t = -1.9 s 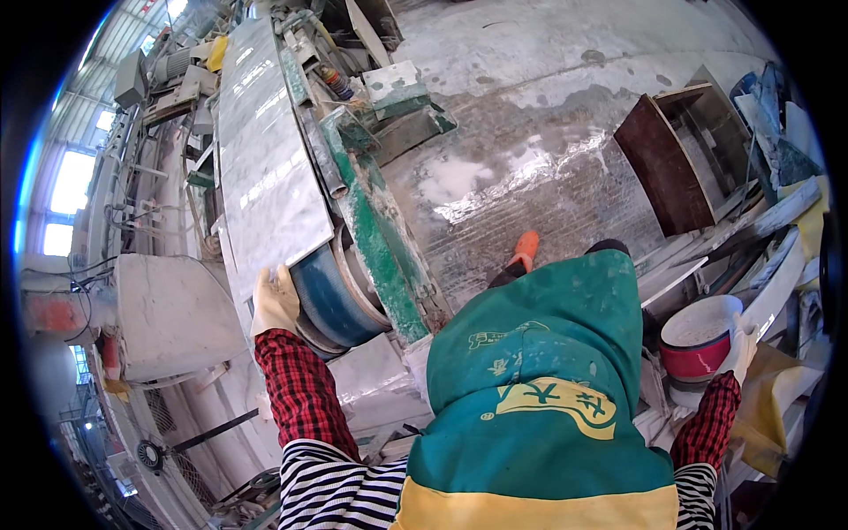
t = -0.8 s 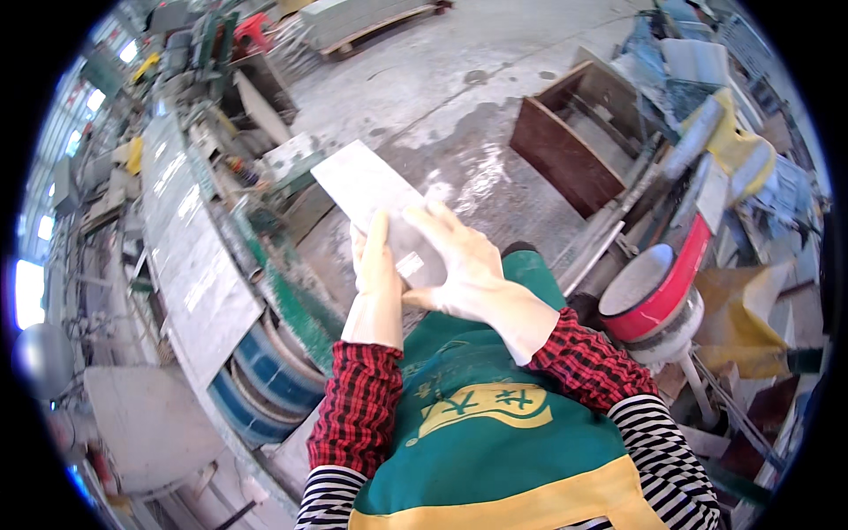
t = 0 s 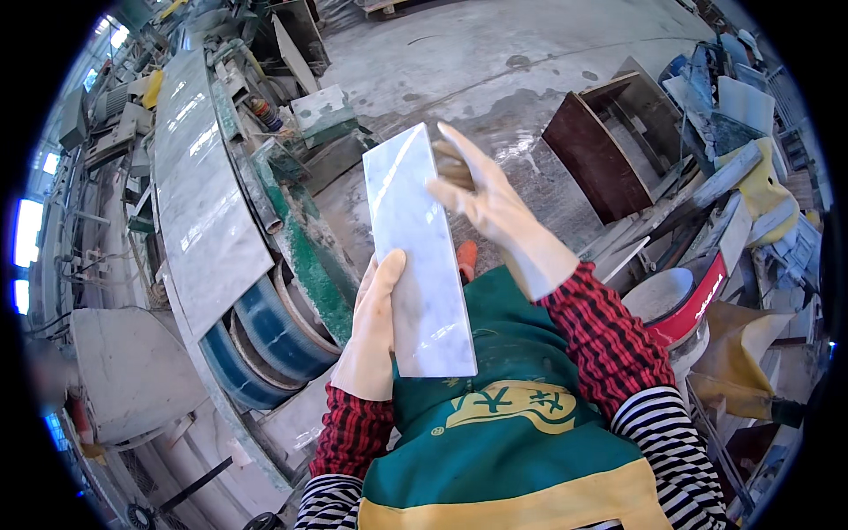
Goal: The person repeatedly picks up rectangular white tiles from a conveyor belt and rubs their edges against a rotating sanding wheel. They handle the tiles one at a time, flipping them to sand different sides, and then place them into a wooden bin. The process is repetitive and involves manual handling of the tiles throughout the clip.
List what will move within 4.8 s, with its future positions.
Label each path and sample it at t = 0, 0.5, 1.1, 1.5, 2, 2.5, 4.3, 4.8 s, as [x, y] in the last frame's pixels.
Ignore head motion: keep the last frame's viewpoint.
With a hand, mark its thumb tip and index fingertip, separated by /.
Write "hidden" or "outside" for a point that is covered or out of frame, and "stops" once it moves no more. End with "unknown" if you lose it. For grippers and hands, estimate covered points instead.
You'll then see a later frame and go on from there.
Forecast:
white marble tile: [419, 252] [407, 251] [299, 270] [243, 320] [239, 315] [237, 316] [228, 298] [228, 298]
left hand: [398, 251]/[417, 236] [383, 246]/[396, 235] [272, 279]/[281, 258] [237, 334]/[237, 317] [238, 323]/[240, 312] [231, 323]/[251, 328] [356, 259]/[346, 247] [350, 272]/[349, 256]
right hand: [430, 189]/[443, 129] [422, 223]/[432, 178] [471, 264]/[460, 233] [509, 249]/[498, 232] stops

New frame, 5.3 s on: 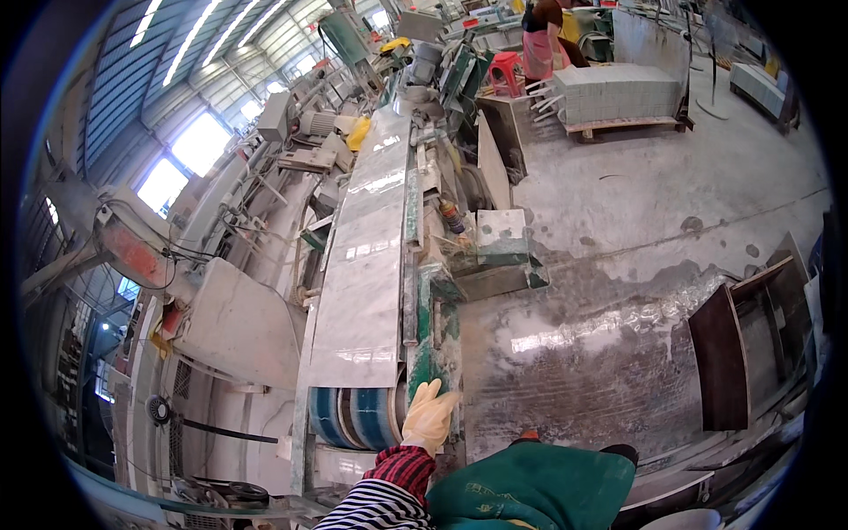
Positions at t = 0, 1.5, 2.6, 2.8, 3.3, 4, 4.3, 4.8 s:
white marble tile: hidden hidden hidden hidden [520, 428] [404, 419] [493, 457] [538, 491]
left hand: [445, 407]/[457, 396] [457, 403]/[458, 394] [449, 402]/[433, 375] [454, 389]/[441, 366] [512, 449]/[532, 420] [378, 419]/[391, 407] [469, 433]/[490, 424] [526, 476]/[539, 464]

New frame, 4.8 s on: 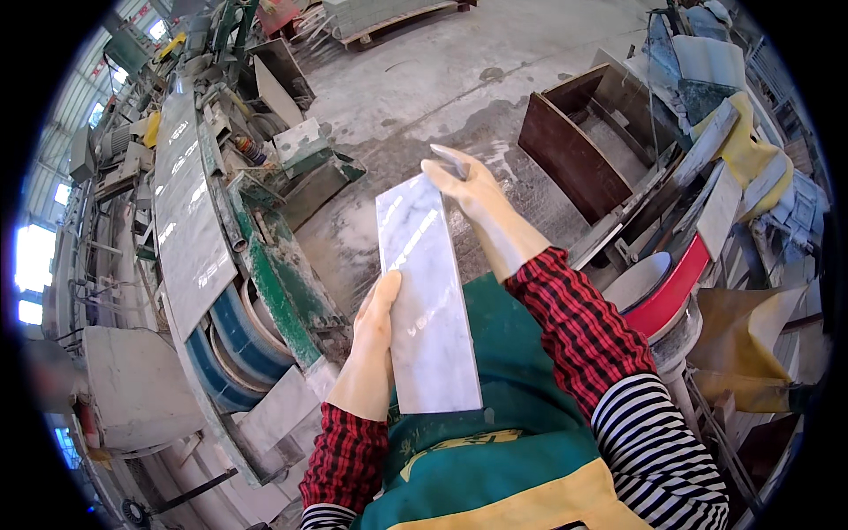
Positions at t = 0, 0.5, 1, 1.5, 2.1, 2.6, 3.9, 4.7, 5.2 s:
white marble tile: [427, 294] [281, 312] [227, 333] [224, 323] [220, 320] [224, 318] hidden [207, 303] [207, 303]
white marble tile: hidden hidden [703, 212] [703, 212] [703, 212] [703, 212] [721, 219] [534, 125] [248, 322]
left hand: [393, 275]/[407, 268] [250, 318]/[266, 298] [216, 348]/[219, 338] [214, 335]/[221, 329] [209, 336]/[217, 331] [222, 338]/[226, 341] [306, 269]/[300, 262] [380, 200]/[393, 193] [245, 335]/[240, 317]
right hand: [424, 174]/[433, 149] [500, 253]/[490, 217] [687, 231]/[697, 213] [680, 256]/[686, 239] [674, 263]/[680, 248] [668, 268]/[677, 254] [671, 253]/[697, 255] [539, 201]/[554, 158] [358, 302]/[329, 272]

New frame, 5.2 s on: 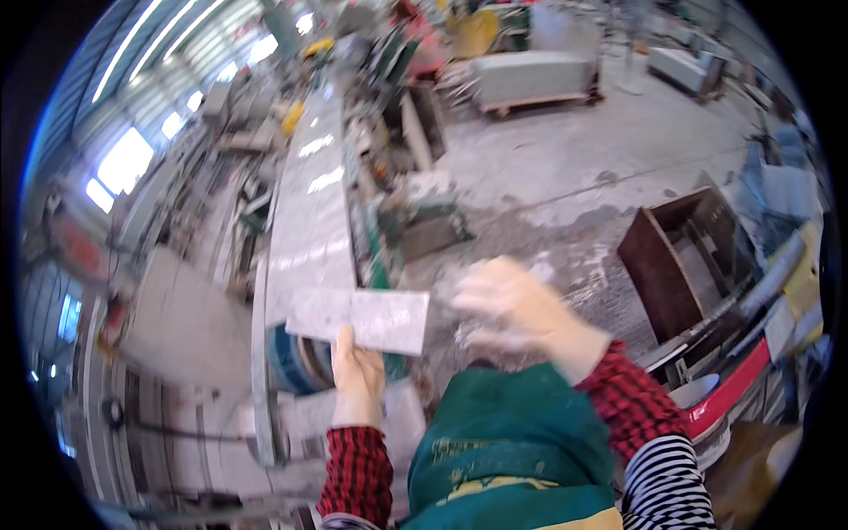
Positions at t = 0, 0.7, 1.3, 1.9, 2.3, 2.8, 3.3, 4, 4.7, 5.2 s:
white marble tile: [358, 319] [514, 320] [543, 323] [307, 333] [316, 320] [310, 319] [318, 313] [323, 297] stops
left hand: [350, 329]/[349, 312] [486, 304]/[501, 303] [511, 301]/[521, 303] [286, 346]/[293, 337] [298, 336]/[305, 325] [296, 328]/[305, 322] [307, 318]/[318, 322] [408, 298]/[403, 280] [405, 305]/[406, 291] [407, 304]/[408, 291]
right hand: [481, 339]/[470, 307] [531, 319]/[542, 272] [555, 315]/[558, 281] [744, 350]/[754, 337] [735, 375]/[743, 364] [728, 379]/[737, 370] [724, 385]/[734, 374] [753, 364]/[766, 356] [737, 373]/[756, 360] [734, 378]/[754, 363]

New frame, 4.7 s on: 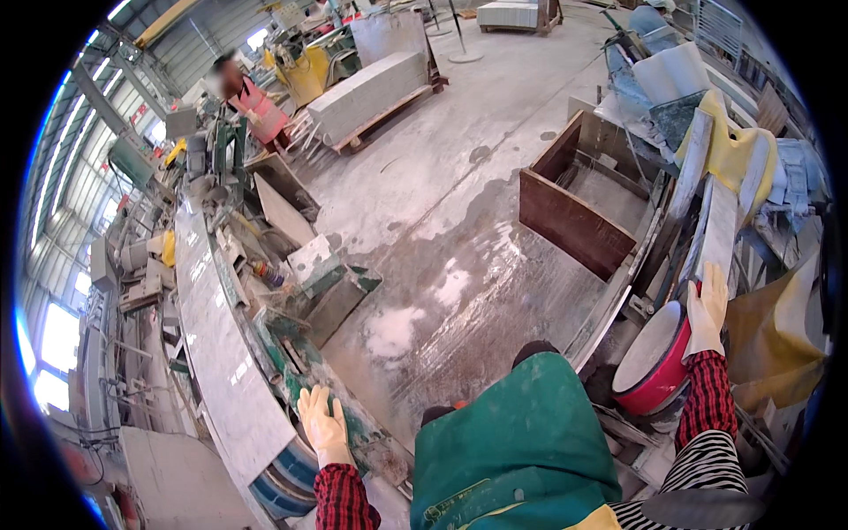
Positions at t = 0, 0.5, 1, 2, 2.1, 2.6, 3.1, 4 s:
white marble tile: [718, 232] [718, 232] [718, 232] [718, 232] [718, 232] [718, 232] [709, 242] [479, 279]
left hand: [333, 404]/[326, 391] [334, 402]/[327, 391] [339, 400]/[330, 390] [336, 402]/[327, 394] [336, 398]/[328, 391] [335, 398]/[330, 392] [336, 400]/[332, 394] [400, 353]/[393, 327]
right hand: [697, 285]/[711, 262] [697, 291]/[711, 266] [695, 299]/[706, 274] [680, 315]/[697, 289] [681, 313]/[697, 289] [684, 311]/[697, 289] [687, 285]/[717, 265] [505, 337]/[507, 277]

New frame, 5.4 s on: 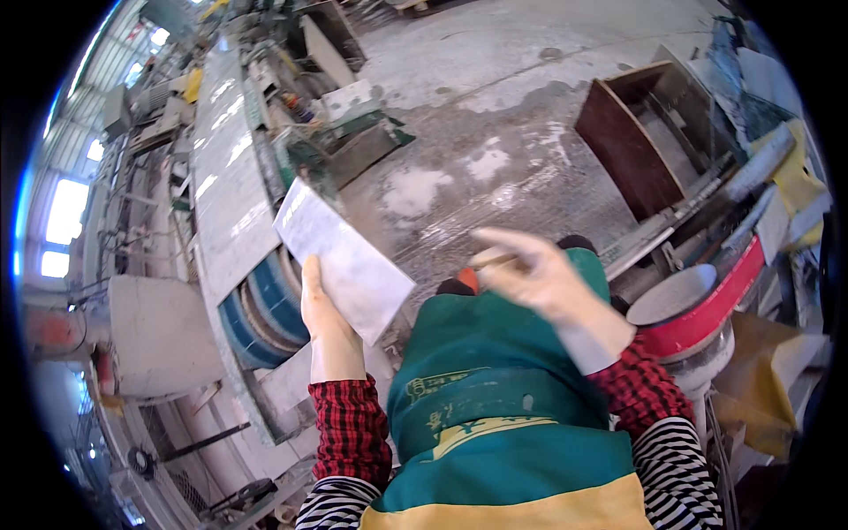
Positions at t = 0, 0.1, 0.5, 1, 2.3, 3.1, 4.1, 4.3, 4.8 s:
white marble tile: [343, 260] [302, 286] [254, 316] [377, 265] [398, 273] [246, 303] [249, 279] stops
left hand: [313, 257]/[333, 247] [274, 287]/[294, 270] [240, 329]/[253, 309] [346, 256]/[366, 247] [370, 260]/[390, 259] [241, 312]/[244, 300] [244, 291]/[256, 299] [247, 286]/[259, 294] [300, 253]/[285, 235]
right hand: [485, 278]/[478, 236] [544, 223]/[536, 195] [720, 220]/[716, 210] [407, 261]/[433, 277] [426, 297]/[455, 312] [742, 241]/[747, 234] [729, 274]/[736, 267] [726, 275]/[734, 268] [720, 279]/[728, 271]

